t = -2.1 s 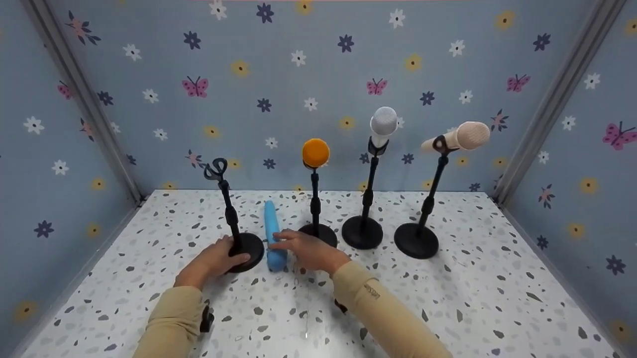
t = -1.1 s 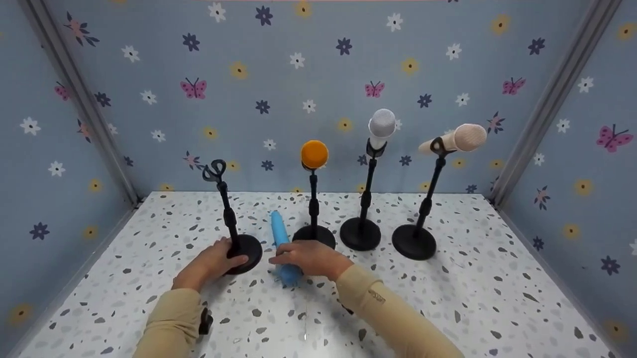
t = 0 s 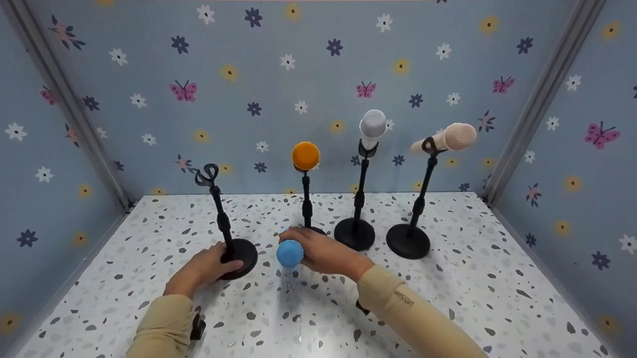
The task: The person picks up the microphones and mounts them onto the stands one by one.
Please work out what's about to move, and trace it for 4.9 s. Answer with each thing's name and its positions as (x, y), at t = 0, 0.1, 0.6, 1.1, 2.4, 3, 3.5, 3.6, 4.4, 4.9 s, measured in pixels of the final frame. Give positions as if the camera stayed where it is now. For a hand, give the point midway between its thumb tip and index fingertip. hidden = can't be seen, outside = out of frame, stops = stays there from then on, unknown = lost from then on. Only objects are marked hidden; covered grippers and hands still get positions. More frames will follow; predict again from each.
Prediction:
blue microphone: (290, 254) (293, 244) (326, 222) (349, 218) (372, 203) (378, 198) (401, 183) (407, 180) (374, 177) (365, 182)
black microphone stand: (224, 225) (226, 227) (254, 246) (291, 258) (341, 249) stops
left hand: (230, 249) (231, 251) (255, 267) (291, 283) (336, 267) (338, 269) (345, 242) (347, 234) (350, 220) (349, 222)
right hand: (280, 244) (281, 239) (310, 224) (326, 221) (354, 206) (357, 204) (372, 188) (374, 183) (345, 180) (339, 184)

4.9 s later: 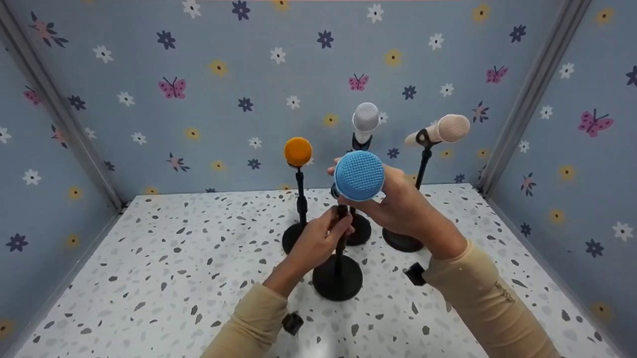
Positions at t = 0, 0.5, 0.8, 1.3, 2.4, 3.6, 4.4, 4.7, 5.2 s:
blue microphone: (357, 177) (350, 180) (343, 167) (356, 172) (354, 182) (347, 187) (342, 186) stops
right hand: (331, 179) (330, 178) (327, 171) (331, 176) (326, 182) (327, 186) (331, 184) (329, 186) (351, 196)

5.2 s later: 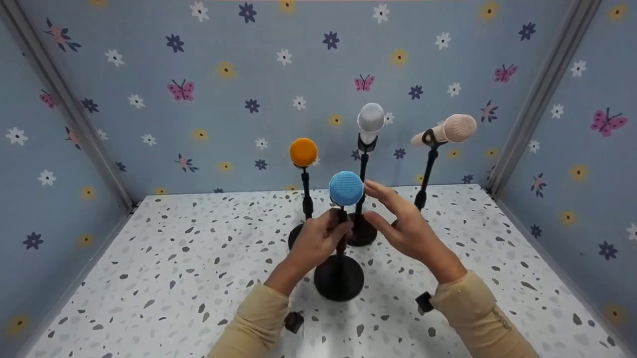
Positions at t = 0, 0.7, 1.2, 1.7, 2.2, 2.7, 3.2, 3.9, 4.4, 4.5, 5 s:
left hand: (343, 221) (341, 234) (340, 236) (340, 239) (342, 230) (344, 233) stops
right hand: (357, 197) (335, 268) stops

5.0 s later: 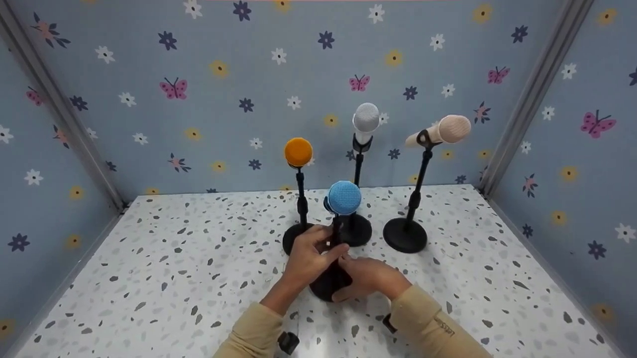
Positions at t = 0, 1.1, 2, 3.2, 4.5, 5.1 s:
left hand: (339, 236) (335, 239) (336, 237) (338, 242) (328, 274) (325, 276)
right hand: (327, 268) (328, 270) (328, 268) (328, 267) (343, 273) (340, 275)

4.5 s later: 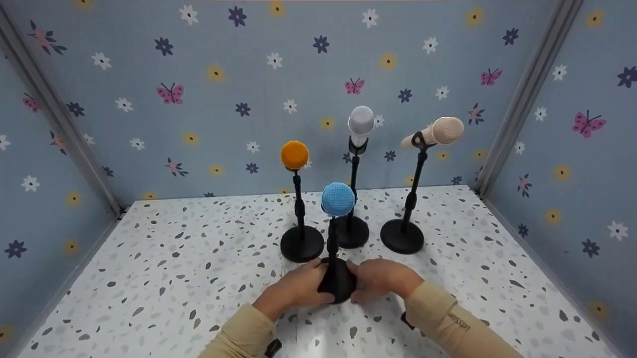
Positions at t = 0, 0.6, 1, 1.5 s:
blue microphone: (337, 200) (333, 201) (317, 205) hidden
black microphone stand: (332, 252) (330, 253) (317, 256) hidden
left hand: (326, 276) (323, 278) (310, 281) unknown
right hand: (341, 275) (338, 276) (326, 279) unknown

